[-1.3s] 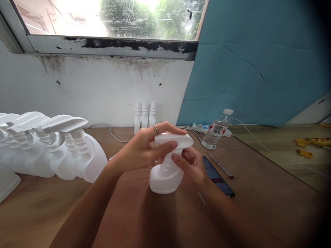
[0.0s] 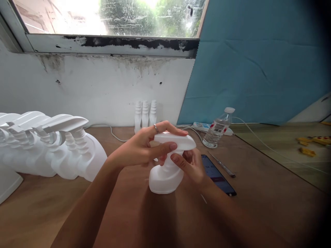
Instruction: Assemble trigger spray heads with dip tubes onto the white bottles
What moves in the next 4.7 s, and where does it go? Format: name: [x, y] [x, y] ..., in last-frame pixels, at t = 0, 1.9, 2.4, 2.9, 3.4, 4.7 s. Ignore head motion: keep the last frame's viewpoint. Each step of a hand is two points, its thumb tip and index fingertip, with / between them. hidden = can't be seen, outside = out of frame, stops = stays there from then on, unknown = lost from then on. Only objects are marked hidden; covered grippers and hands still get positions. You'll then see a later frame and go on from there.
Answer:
white plastic bottle: [165, 176] [119, 189] [74, 188] [7, 185] stops
white trigger spray head: [175, 143] [96, 163] [62, 159] [13, 154] outside hidden
white plastic bottle: [138, 117] [138, 117] [138, 117] [138, 117] [137, 116] [152, 130]
white plastic bottle: [145, 116] [145, 116] [145, 116] [145, 116] [145, 116] [166, 131]
white plastic bottle: [153, 114] [153, 114] [153, 114] [153, 114] [153, 115] [179, 128]
left hand: [180, 146]/[184, 136] [105, 213]/[100, 194] unknown
right hand: [171, 154]/[165, 153] [157, 185]/[150, 162] [160, 185]/[155, 187] [158, 146]/[155, 142] [142, 130]/[149, 127] [164, 144]/[167, 141]

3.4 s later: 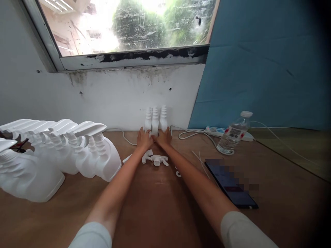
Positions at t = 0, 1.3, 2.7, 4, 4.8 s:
white plastic bottle: [148, 122] [162, 135] stops
white plastic bottle: [155, 122] [177, 136] [174, 138] stops
white plastic bottle: [163, 121] [189, 133] [186, 136] stops
white trigger spray head: [160, 161] [160, 161] [167, 173] [164, 183] [157, 193]
small white washer: [178, 174] [178, 174] [175, 174] [166, 185] [166, 187]
left hand: [152, 137]/[150, 131] [167, 155]/[165, 146] [160, 182]/[165, 178] [160, 188]/[168, 184] [163, 195]/[167, 189]
right hand: [152, 135]/[159, 131] [175, 149]/[178, 146] [176, 176]/[175, 171] [172, 193]/[167, 189] [169, 195]/[164, 190]

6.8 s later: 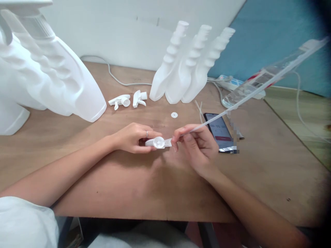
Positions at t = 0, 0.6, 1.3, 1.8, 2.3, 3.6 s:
white trigger spray head: [158, 143] [159, 143] [160, 143] [158, 142] [156, 142] [180, 114]
translucent dip tube: [243, 101] [246, 99] [236, 90] [173, 78] [131, 113] [167, 168]
left hand: [153, 148]/[162, 141] [154, 149]/[163, 141] [153, 149]/[163, 141] [152, 148]/[160, 143] [153, 147]/[158, 144] [159, 98]/[155, 78]
right hand: [188, 137]/[183, 134] [187, 137]/[182, 135] [175, 135]/[168, 138] [165, 137]/[161, 143] [160, 137]/[156, 144] [173, 126]/[169, 123]

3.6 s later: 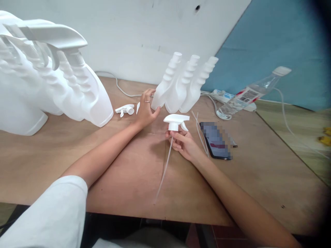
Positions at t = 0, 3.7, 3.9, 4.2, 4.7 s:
white plastic bottle: [164, 85] [186, 128] [178, 119] [166, 120] [161, 128]
white trigger spray head: [176, 122] hidden [322, 7] [206, 69] [184, 70]
translucent dip tube: [165, 169] hidden [227, 81] hidden hidden
left hand: [159, 108]/[156, 92] [166, 145]/[184, 120] [165, 140]/[175, 116] [166, 136]/[172, 112] [214, 80]/[206, 50]

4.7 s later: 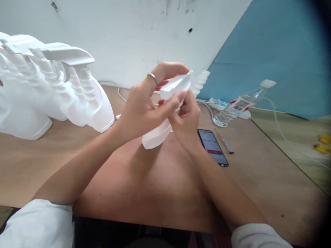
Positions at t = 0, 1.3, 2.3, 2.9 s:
white plastic bottle: [157, 134] [152, 128] [149, 133] [151, 130]
white trigger spray head: [175, 86] [157, 78] [163, 91] [162, 91]
left hand: [197, 97]/[191, 73] [164, 80]/[171, 65] [166, 90]/[174, 83] [163, 91]/[171, 84]
right hand: [162, 103]/[169, 100] [164, 108]/[151, 102] [156, 106]/[157, 97] [160, 107]/[159, 93]

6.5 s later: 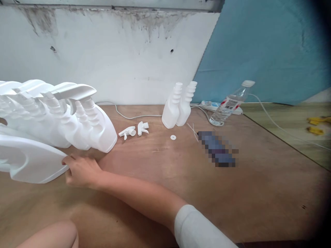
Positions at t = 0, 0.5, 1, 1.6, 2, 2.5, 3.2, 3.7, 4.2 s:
white plastic bottle: [34, 162] [49, 161] stops
white trigger spray head: [127, 132] [127, 132] [127, 132] [135, 134] [155, 150] stops
small white washer: [173, 137] [173, 137] [173, 137] [172, 139] [173, 136] [164, 148] [161, 149] hidden hidden
right hand: [66, 174]/[65, 168] [75, 182]/[69, 169] [162, 153]/[157, 153] [175, 141]/[170, 137] [174, 138]/[173, 137] [166, 151]/[162, 146] [166, 153]/[162, 149] [164, 153]/[161, 152] [166, 151]/[159, 152]

